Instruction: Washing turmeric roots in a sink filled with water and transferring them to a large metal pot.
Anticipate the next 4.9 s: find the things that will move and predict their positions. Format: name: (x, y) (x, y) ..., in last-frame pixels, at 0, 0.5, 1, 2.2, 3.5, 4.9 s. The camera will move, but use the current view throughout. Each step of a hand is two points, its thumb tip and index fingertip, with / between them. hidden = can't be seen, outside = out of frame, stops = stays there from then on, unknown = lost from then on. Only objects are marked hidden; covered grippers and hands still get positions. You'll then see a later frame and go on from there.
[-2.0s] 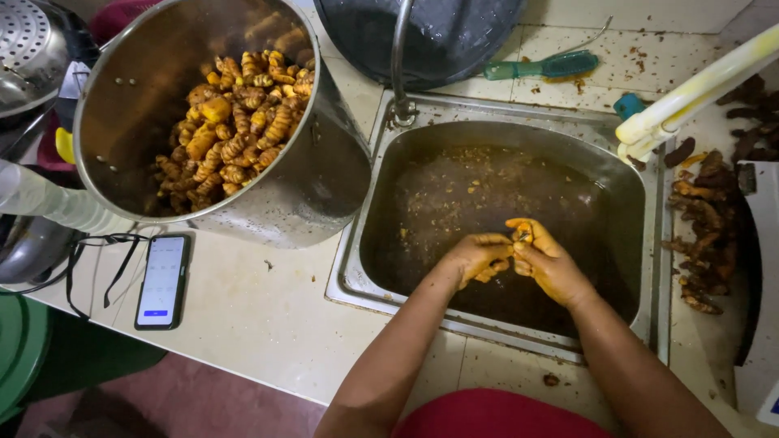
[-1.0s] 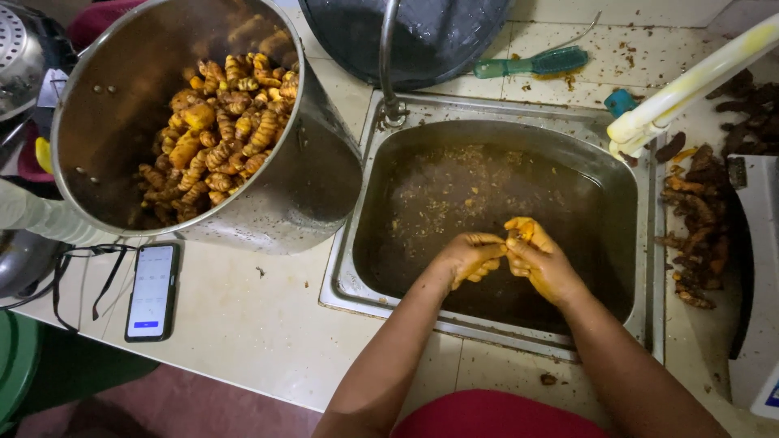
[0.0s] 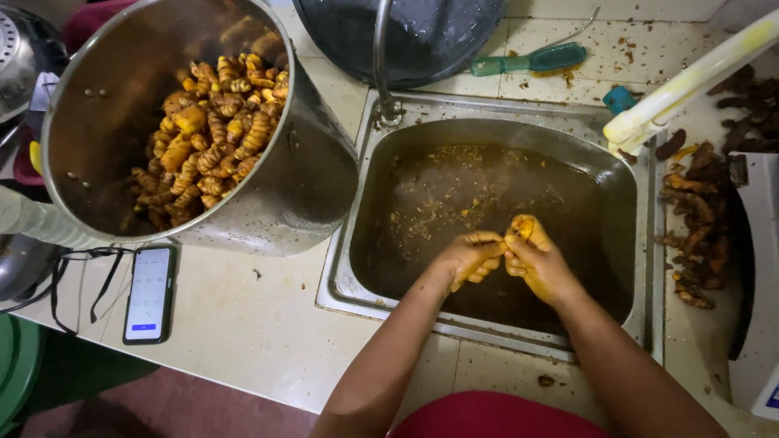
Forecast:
left hand: (505, 245)/(506, 247) (504, 245)/(508, 252) (506, 246)/(508, 252) (496, 246)/(502, 226) (504, 242)/(507, 237) (502, 248)/(512, 220)
right hand: (507, 238)/(513, 227) (508, 236)/(512, 231) (505, 237)/(510, 232) (505, 243)/(497, 220) (508, 235)/(501, 227) (505, 250)/(504, 211)

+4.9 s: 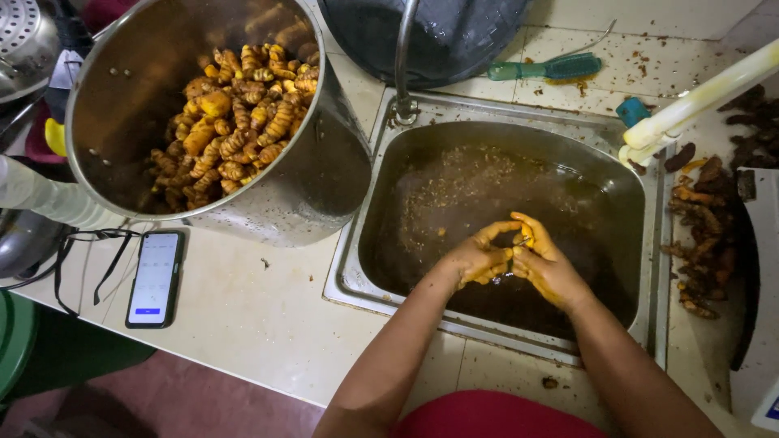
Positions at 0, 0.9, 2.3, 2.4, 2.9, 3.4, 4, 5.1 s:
left hand: (509, 251)/(520, 224) (488, 239)/(489, 227) (504, 237)/(499, 231) (500, 236)/(496, 230) (187, 125)/(145, 74) (409, 301)/(412, 293) (406, 288)/(419, 276) (415, 261)/(411, 254)
right hand: (513, 252)/(513, 214) (512, 259)/(513, 246) (525, 229)/(505, 222) (524, 232)/(508, 213) (480, 282)/(466, 262) (491, 276)/(487, 268) (485, 283)/(493, 247) (510, 212)/(483, 216)

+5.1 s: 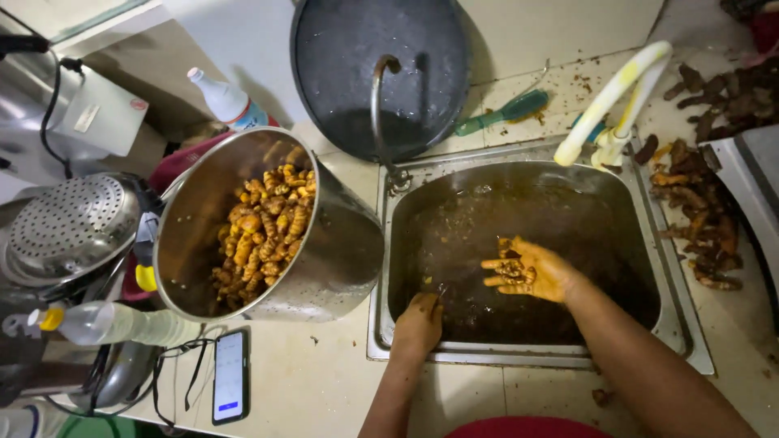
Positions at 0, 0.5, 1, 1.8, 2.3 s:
small dark-handled knife: hidden hidden hidden (446, 362) (425, 393)
handful of small turmeric scraps: (515, 268) (538, 268) hidden hidden hidden
left hand: (442, 306)/(439, 300) (447, 306)/(450, 298) (443, 311)/(444, 308) (445, 379)/(443, 356) (440, 407)/(432, 372)
right hand: (514, 239)/(494, 248) (535, 247)/(528, 246) (549, 262)/(539, 261) (557, 322)/(547, 300) (576, 333)/(556, 316)

